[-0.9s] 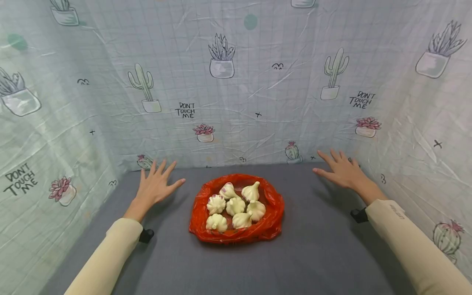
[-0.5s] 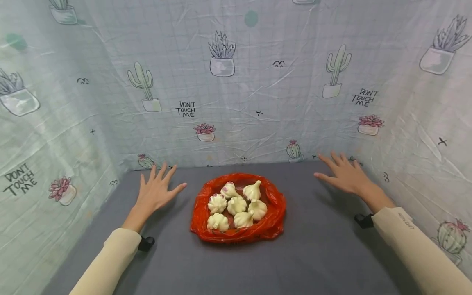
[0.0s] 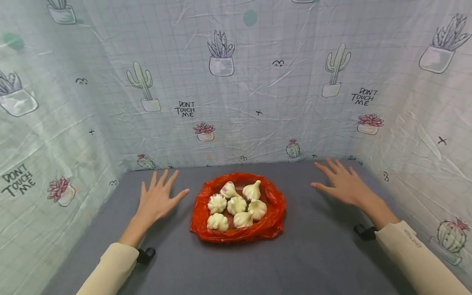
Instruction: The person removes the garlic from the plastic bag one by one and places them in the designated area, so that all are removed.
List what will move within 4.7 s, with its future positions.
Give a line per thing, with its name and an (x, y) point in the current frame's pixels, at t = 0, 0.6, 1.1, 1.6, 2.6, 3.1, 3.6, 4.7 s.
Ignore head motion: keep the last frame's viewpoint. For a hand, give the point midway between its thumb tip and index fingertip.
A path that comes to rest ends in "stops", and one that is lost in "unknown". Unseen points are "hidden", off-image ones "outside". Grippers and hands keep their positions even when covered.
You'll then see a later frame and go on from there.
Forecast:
left hand: (180, 181) (191, 184) (198, 183) (206, 184) (208, 197) (209, 198) stops
right hand: (313, 175) (293, 184) (268, 195) (256, 204) stops

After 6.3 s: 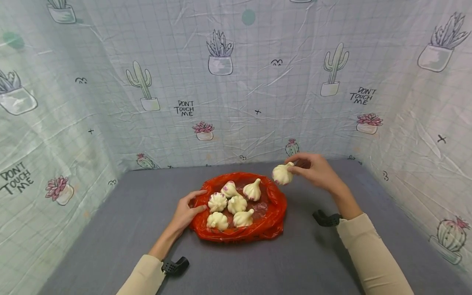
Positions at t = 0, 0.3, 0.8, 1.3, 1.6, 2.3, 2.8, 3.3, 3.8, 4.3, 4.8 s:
white garlic bulb: (282, 174) (290, 170) (300, 167) (305, 167) (306, 167) (304, 166) (301, 168) (300, 170) (296, 171) (293, 174) (294, 174)
right hand: (286, 168) (294, 163) (304, 160) (309, 159) (310, 159) (307, 157) (303, 159) (300, 161) (296, 162) (293, 165) (293, 168)

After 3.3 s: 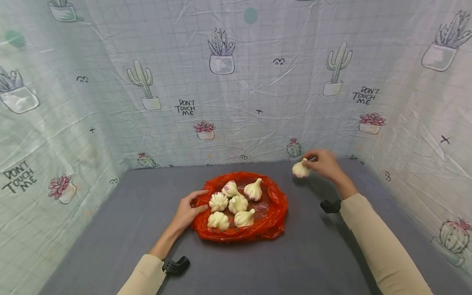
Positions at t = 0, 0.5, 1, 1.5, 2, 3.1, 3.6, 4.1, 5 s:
right hand: (302, 161) (297, 162) (295, 165) (295, 167) (294, 167) (288, 162) (271, 163) (256, 174) (256, 182)

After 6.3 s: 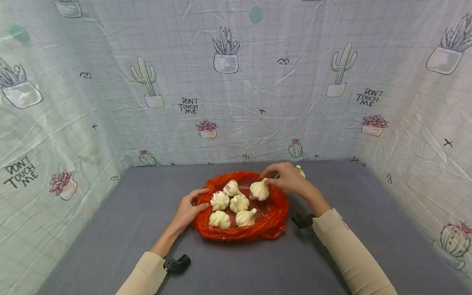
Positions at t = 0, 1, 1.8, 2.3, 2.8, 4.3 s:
white garlic bulb: (260, 190) (266, 181) (276, 173) (283, 168) (291, 164) (308, 160)
right hand: (262, 181) (270, 172) (281, 164) (291, 160) (299, 156) (317, 152)

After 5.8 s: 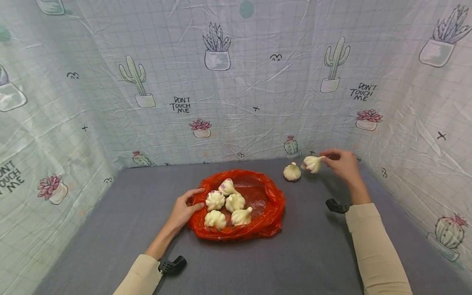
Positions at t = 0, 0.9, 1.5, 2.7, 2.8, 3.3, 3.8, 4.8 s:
right hand: (320, 156) (321, 160) (319, 160) (318, 163) (318, 163) (318, 164) (317, 163) (307, 158)

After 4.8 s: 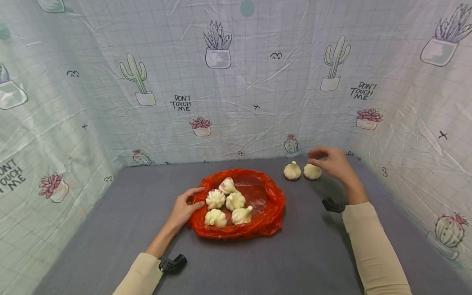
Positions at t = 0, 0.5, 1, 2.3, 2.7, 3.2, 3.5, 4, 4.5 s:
right hand: (307, 158) (298, 156) (287, 158) (257, 179) (247, 190) (245, 204) (246, 208) stops

